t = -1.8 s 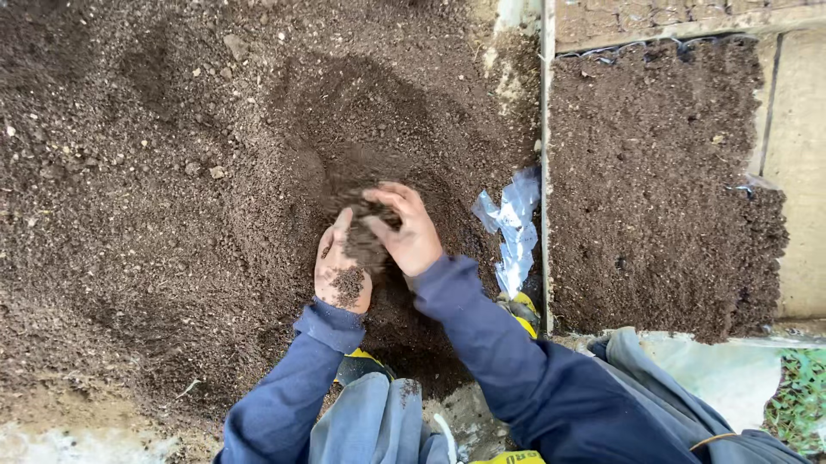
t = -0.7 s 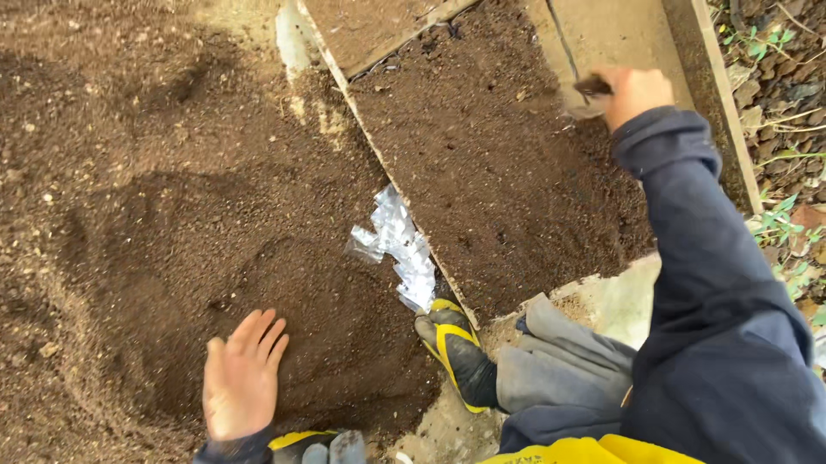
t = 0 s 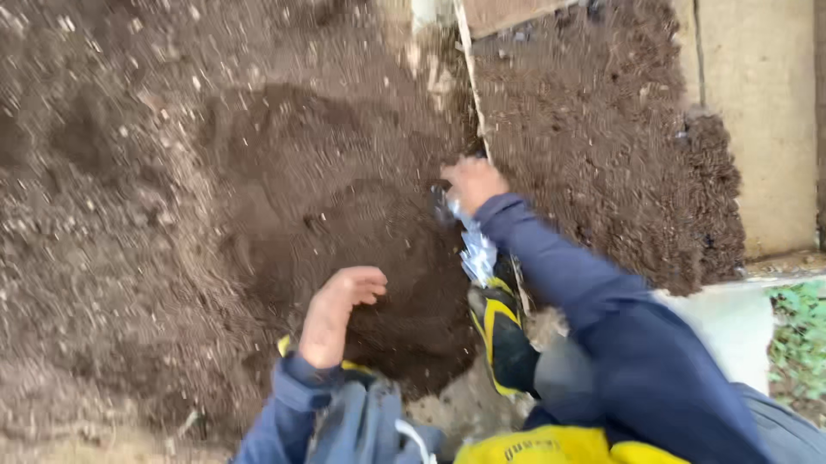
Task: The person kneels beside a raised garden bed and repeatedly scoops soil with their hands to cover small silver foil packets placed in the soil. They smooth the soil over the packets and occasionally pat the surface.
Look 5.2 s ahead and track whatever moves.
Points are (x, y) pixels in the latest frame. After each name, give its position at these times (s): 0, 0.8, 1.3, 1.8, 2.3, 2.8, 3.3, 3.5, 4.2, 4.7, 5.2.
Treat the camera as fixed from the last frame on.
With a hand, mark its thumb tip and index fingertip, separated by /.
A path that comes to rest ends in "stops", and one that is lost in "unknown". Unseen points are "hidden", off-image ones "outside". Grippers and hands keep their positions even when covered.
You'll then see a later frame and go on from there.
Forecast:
small clear plastic bag: (445, 204) (354, 257) (335, 247) (328, 239) (318, 240) (307, 241) (319, 235) (324, 233) (328, 232) (323, 224) (363, 226)
left hand: (346, 281)/(383, 277) (319, 259)/(318, 260) (334, 262)/(329, 255) (338, 263)/(328, 254) (316, 248)/(313, 275) (311, 265)/(305, 255) (312, 257)/(310, 234) (323, 262)/(321, 251) (332, 255)/(322, 235) (313, 238)/(299, 235) (326, 222)/(335, 204)
right hand: (449, 197)/(447, 183) (344, 269)/(339, 257) (403, 227)/(399, 211) (373, 187)/(359, 182) (341, 224)/(329, 197) (275, 167)/(287, 159) (329, 219)/(317, 218) (387, 204)/(382, 190) (371, 193)/(372, 182) (331, 229)/(324, 207) (370, 242)/(368, 186)

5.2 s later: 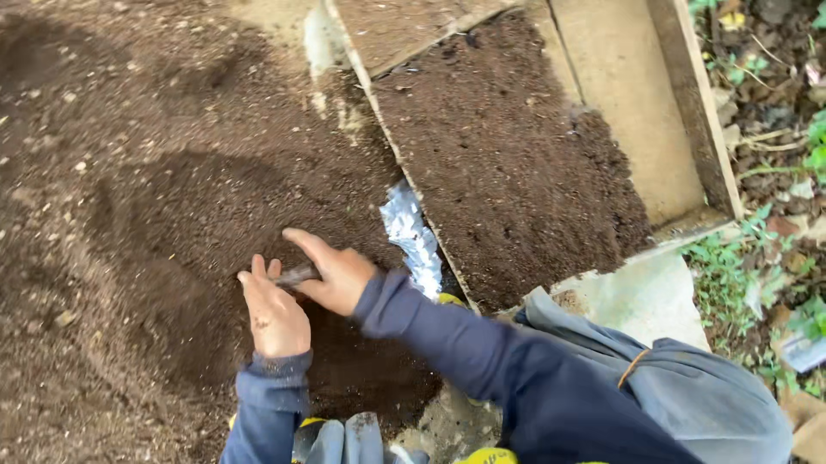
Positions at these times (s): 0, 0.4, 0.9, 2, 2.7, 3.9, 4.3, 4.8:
small clear plastic bag: (296, 275) (582, 98) hidden hidden hidden hidden hidden hidden
small clear plastic bag: hidden hidden hidden (279, 309) (255, 297) hidden (239, 314) (243, 308)
left hand: (247, 283)/(259, 260) (237, 312)/(281, 296) (242, 332)/(296, 312) (243, 319)/(235, 309) (270, 314)/(265, 309) (211, 342)/(214, 322) (244, 340)/(237, 341) (261, 323)/(249, 307)
right hand: (302, 291)/(288, 236) (593, 94)/(568, 90) (552, 127)/(548, 85) (276, 312)/(269, 294) (347, 273)/(343, 256) (222, 267)/(191, 266) (244, 271)/(231, 256) (290, 277)/(275, 266)

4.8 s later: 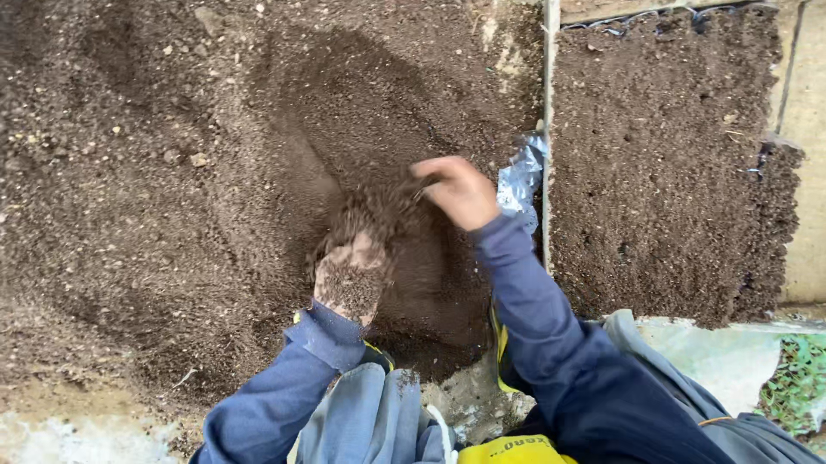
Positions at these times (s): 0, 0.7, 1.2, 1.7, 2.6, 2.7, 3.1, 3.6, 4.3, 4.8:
small clear plastic bag: (366, 222) (373, 216) (363, 209) (427, 213) hidden hidden hidden hidden hidden hidden
small clear plastic bag: hidden hidden hidden hidden hidden hidden hidden hidden (400, 244) (410, 282)
left hand: (377, 244)/(368, 223) (377, 240)/(374, 222) (366, 240)/(347, 216) (407, 206)/(398, 196) (383, 254)/(420, 249) (386, 270)/(415, 260) (449, 294)/(445, 256) (416, 279)/(407, 239) (389, 248)/(398, 251) (392, 293)/(383, 289)
right hand: (410, 209)/(400, 192) (420, 181)/(416, 167) (372, 213)/(370, 190) (432, 234)/(432, 205) (755, 154)/(770, 122) (651, 142)/(659, 133) (521, 166)/(521, 162) (530, 147)/(537, 145) (437, 218)/(408, 226) (428, 256)/(420, 256)

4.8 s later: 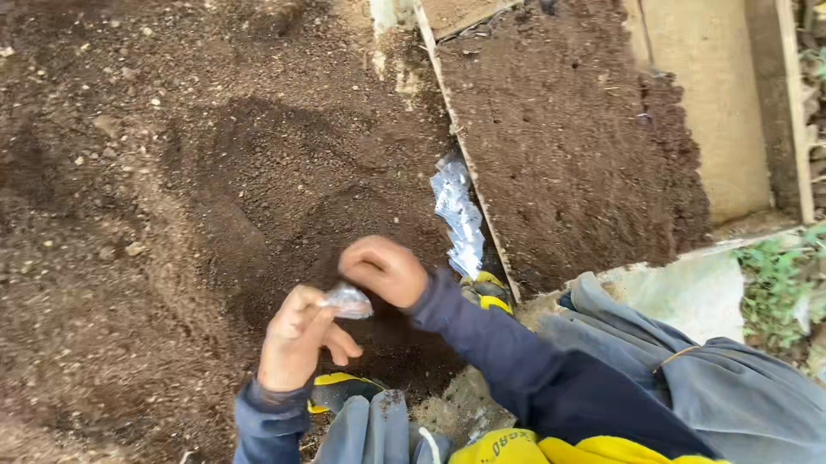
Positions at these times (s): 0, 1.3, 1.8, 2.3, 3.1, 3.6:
small clear plastic bag: (346, 303) hidden (269, 268) (280, 261) (296, 250) (291, 255)
left hand: (331, 318)/(323, 317) (253, 262)/(261, 270) (286, 295)/(278, 276) (293, 277)/(290, 258) (303, 273)/(298, 259) (274, 270)/(260, 258)
right hand: (359, 275)/(354, 276) (312, 223)/(305, 218) (292, 195)/(274, 192) (313, 238)/(299, 228) (335, 217)/(328, 209) (304, 258)/(295, 240)

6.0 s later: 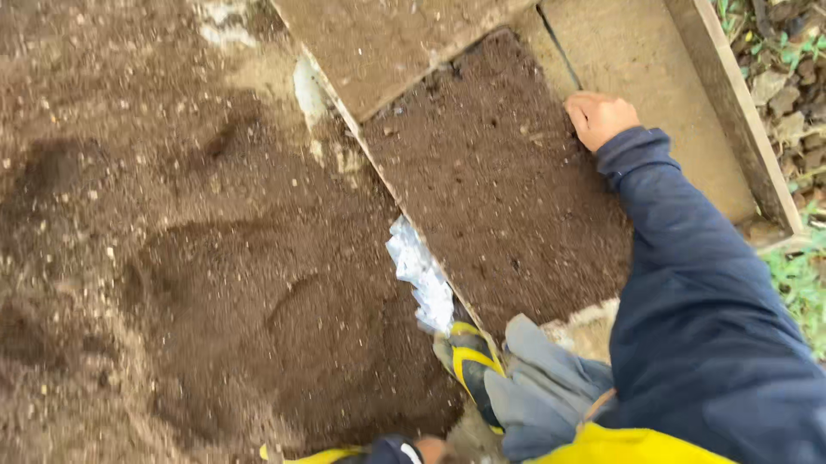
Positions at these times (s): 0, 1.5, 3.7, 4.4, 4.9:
small clear plastic bag: hidden (283, 398) (241, 383) hidden hidden
small clear plastic bag: hidden (361, 335) hidden (404, 250) (404, 250)
right hand: (570, 108)/(565, 106) (327, 375)/(318, 341) (185, 336)/(171, 329) (265, 381)/(248, 347) (300, 358)/(288, 341)

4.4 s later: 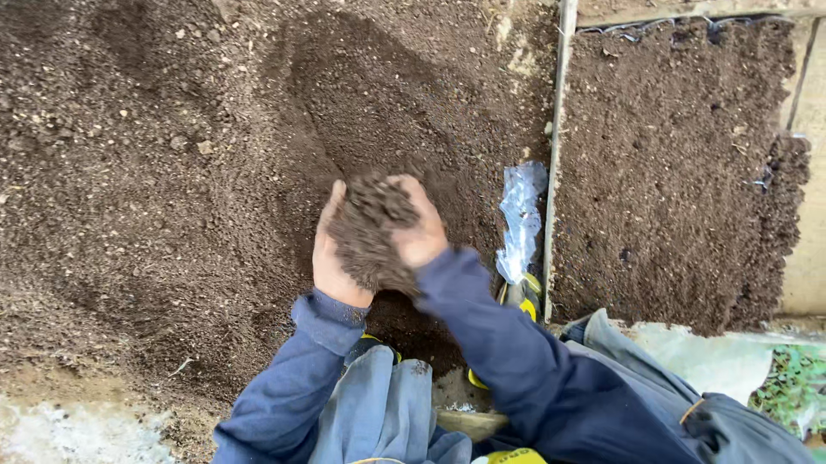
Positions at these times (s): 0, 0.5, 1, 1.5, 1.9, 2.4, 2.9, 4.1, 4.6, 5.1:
small clear plastic bag: hidden hidden hidden (388, 225) (443, 208) (796, 130) hidden hidden hidden hidden
small clear plastic bag: (524, 182) (524, 182) (524, 182) (524, 182) (524, 182) (524, 182) (518, 181) (406, 234) (408, 263) hidden
left hand: (361, 225)/(352, 202) (377, 236)/(375, 231) (372, 235)/(365, 213) (377, 229)/(365, 209) (428, 213)/(444, 203) (431, 223)/(451, 229) (424, 252)/(445, 250) (408, 249)/(410, 247) (399, 277)/(401, 276) (373, 250)/(368, 245)
right hand: (389, 234)/(388, 190) (420, 230)/(413, 207) (409, 214)/(401, 187) (392, 228)/(392, 206) (450, 230)/(454, 199) (798, 123)/(784, 108) (549, 159)/(553, 159) (415, 246)/(422, 225) (434, 250)/(431, 240) (441, 161)/(427, 148)

